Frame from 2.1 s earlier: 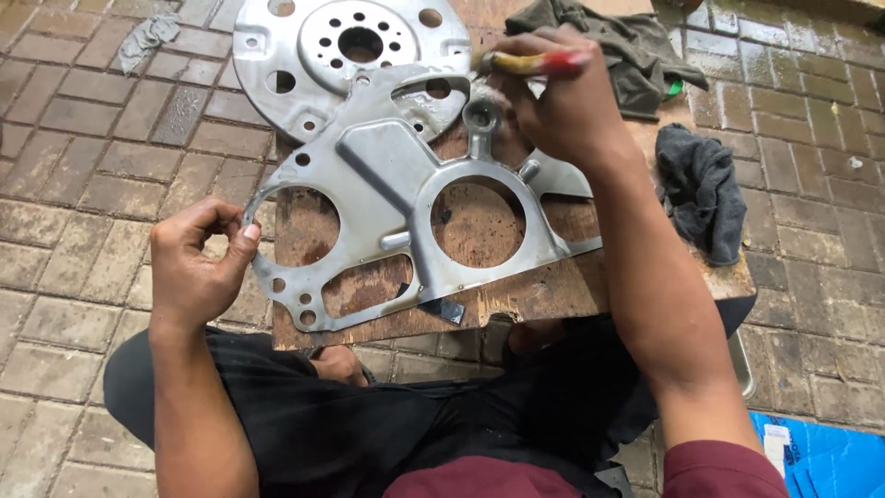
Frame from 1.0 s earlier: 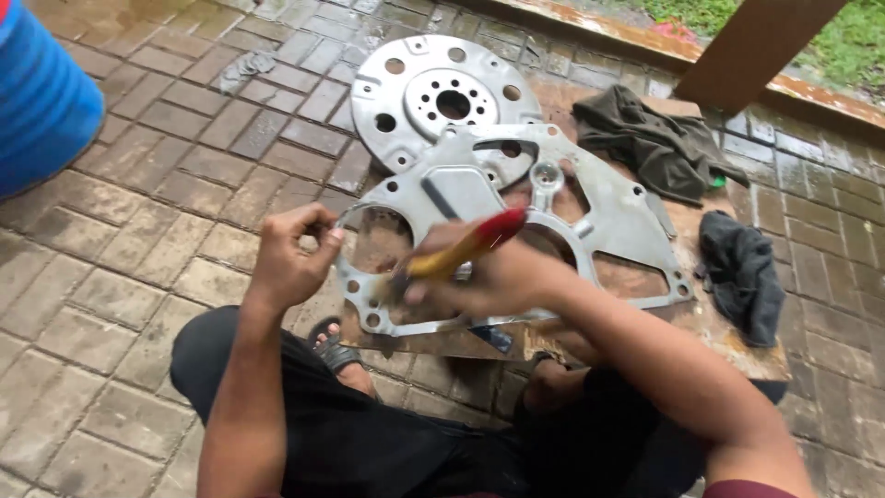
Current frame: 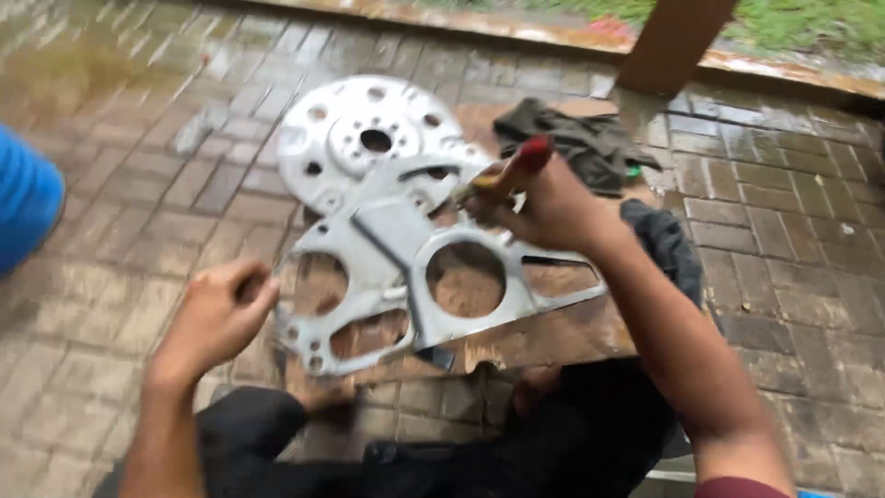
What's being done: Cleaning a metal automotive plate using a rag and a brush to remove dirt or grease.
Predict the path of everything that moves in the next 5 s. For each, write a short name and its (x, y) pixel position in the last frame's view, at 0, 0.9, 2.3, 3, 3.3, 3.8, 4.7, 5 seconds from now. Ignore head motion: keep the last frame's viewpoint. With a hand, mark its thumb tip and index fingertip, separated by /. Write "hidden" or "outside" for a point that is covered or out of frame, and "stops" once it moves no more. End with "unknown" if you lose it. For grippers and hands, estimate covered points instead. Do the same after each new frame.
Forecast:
brush with red-tipped wooden handle: (505, 173) (566, 161) (574, 164) (588, 153) (555, 186) (597, 164) (632, 217) (632, 226)
left hand: (273, 286)/(255, 303) (280, 285)/(280, 284) stops
right hand: (471, 205)/(471, 202) (535, 188)/(543, 192) (537, 196)/(542, 194) (549, 178)/(556, 181) (522, 226)/(523, 225) (570, 198)/(575, 195) (614, 261)/(629, 264) (604, 265)/(618, 273)

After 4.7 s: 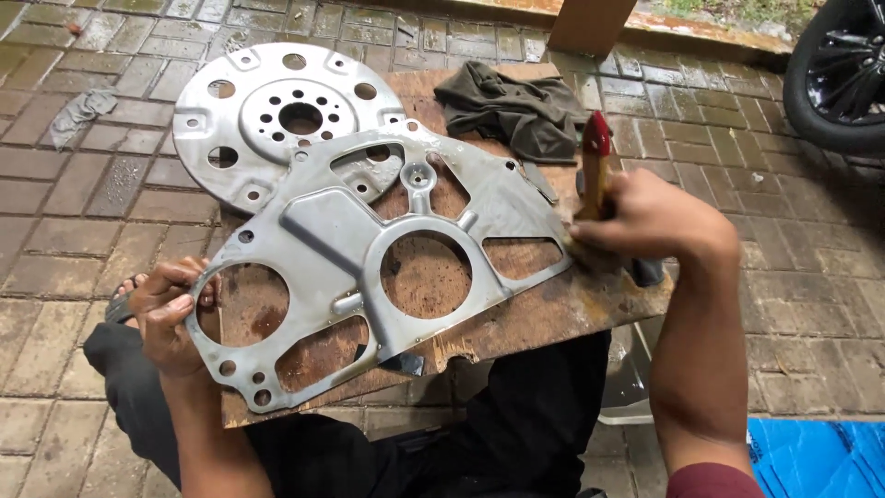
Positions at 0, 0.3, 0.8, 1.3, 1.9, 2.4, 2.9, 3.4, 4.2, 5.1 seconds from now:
brush with red-tipped wooden handle: (593, 187) (594, 196) (563, 202) (496, 119) (511, 94) (479, 118) (471, 135) (462, 144) (495, 114) (512, 107)
right hand: (577, 234)/(591, 236) (567, 240)/(581, 246) (543, 259)/(551, 268) (473, 148)/(465, 133) (461, 119)/(461, 93) (443, 145)/(444, 125) (424, 147)/(419, 121) (427, 166)/(418, 143) (450, 127)/(454, 101) (478, 145)/(488, 152)

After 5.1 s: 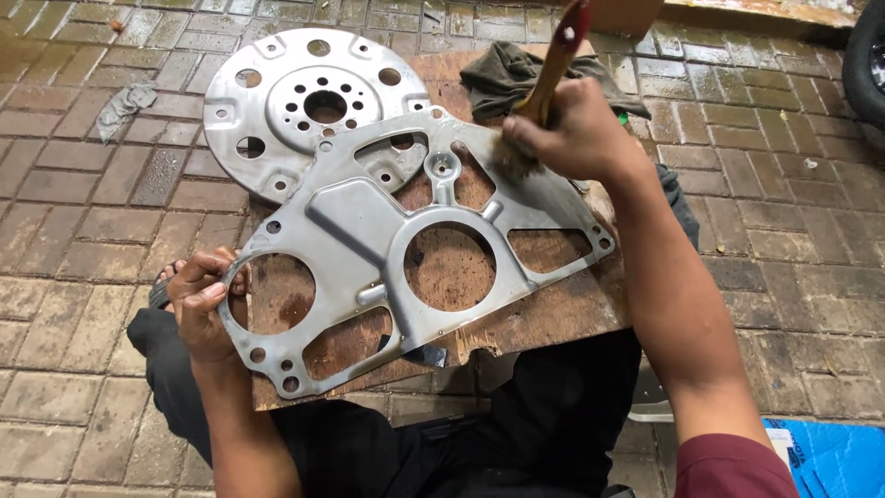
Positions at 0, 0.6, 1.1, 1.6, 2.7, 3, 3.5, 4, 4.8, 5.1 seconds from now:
brush with red-tipped wooden handle: (543, 90) (519, 116) (506, 137) (514, 123) (493, 143) (478, 158) (472, 177) stops
right hand: (507, 131)/(517, 138) (491, 171)/(510, 180) (491, 197)/(507, 198) (489, 177)/(517, 183) (453, 190)/(457, 179) (442, 186)/(430, 169) (435, 208)/(423, 181) stops

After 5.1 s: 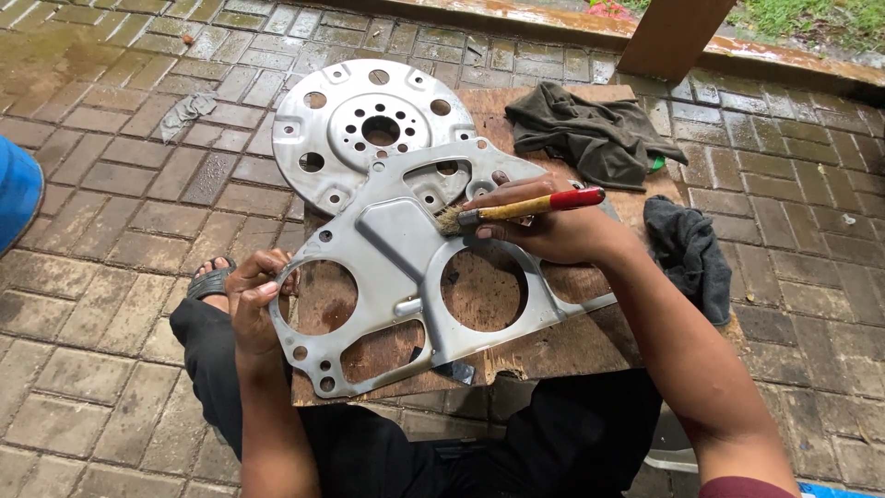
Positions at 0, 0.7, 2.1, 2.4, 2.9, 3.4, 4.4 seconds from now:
brush with red-tipped wooden handle: (519, 209) (517, 207) (488, 265) (442, 303) (461, 296) (495, 224) (400, 222)
right hand: (482, 236)/(466, 212) (483, 238)/(467, 214) (444, 291)/(425, 269) (404, 320)/(381, 299) (417, 311)/(393, 297) (448, 244)/(430, 220) (376, 229)/(355, 208)

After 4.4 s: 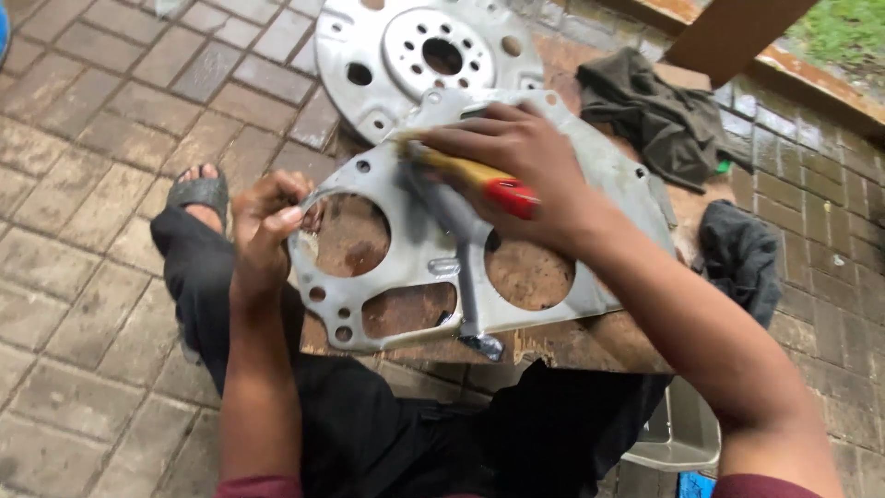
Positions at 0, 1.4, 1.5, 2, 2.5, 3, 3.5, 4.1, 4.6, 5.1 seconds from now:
brush with red-tipped wooden handle: (467, 172) (336, 161) (332, 202) (314, 167) (305, 153) (425, 60) (514, 65) (539, 60) (590, 69) (646, 143)
triangular metal plate with cutouts: (485, 219) (490, 202) (490, 202) (489, 198) (491, 199) (483, 200) (489, 195) (490, 199) (492, 195) (495, 202)
left hand: (297, 209)/(305, 211) (273, 215)/(292, 212) (268, 214)/(289, 209) (263, 216)/(286, 215) (258, 218)/(285, 212) (275, 218)/(296, 221) (291, 218)/(301, 218) (298, 223)/(308, 223) stops
right hand: (438, 174)/(417, 143) (322, 197)/(301, 175) (317, 242)/(300, 228) (311, 195)/(306, 194) (282, 203)/(312, 203) (394, 78)/(414, 116) (472, 87)/(486, 110) (501, 80)/(505, 47) (558, 77)/(582, 101) (603, 171)/(588, 138)

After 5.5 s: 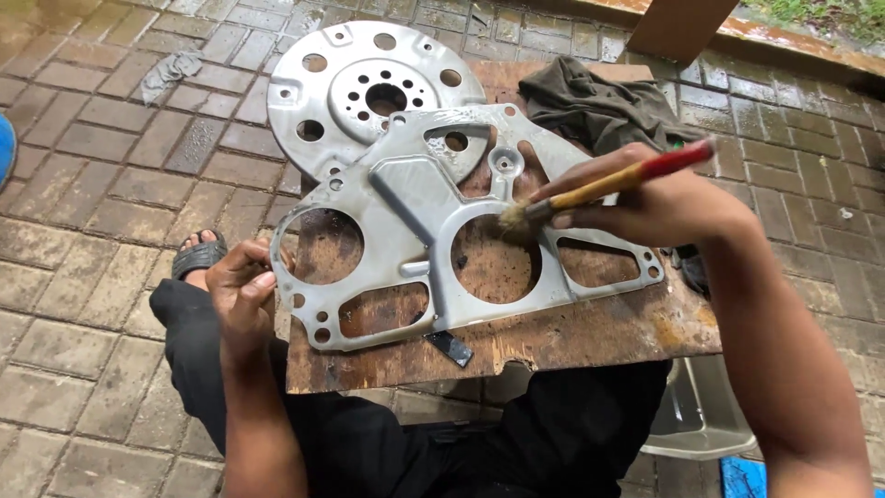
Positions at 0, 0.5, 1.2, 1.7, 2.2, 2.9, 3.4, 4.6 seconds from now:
brush with red-tipped wooden handle: (603, 185) (584, 304) (611, 172) (615, 135) (662, 124) (653, 124) (648, 127) (634, 134)
left hand: (269, 280)/(280, 272) (269, 275)/(277, 268) (261, 274)/(280, 264) (236, 159)/(236, 162) (318, 222)/(315, 200) (297, 224)/(298, 191) (309, 214)/(300, 193) (285, 211)/(312, 197)
right hand: (559, 228)/(527, 206) (554, 334)/(531, 323) (545, 198)/(531, 178) (559, 143)/(565, 128) (603, 130)/(613, 121) (600, 130)/(608, 124) (595, 133)/(600, 131) (584, 141)/(589, 136)

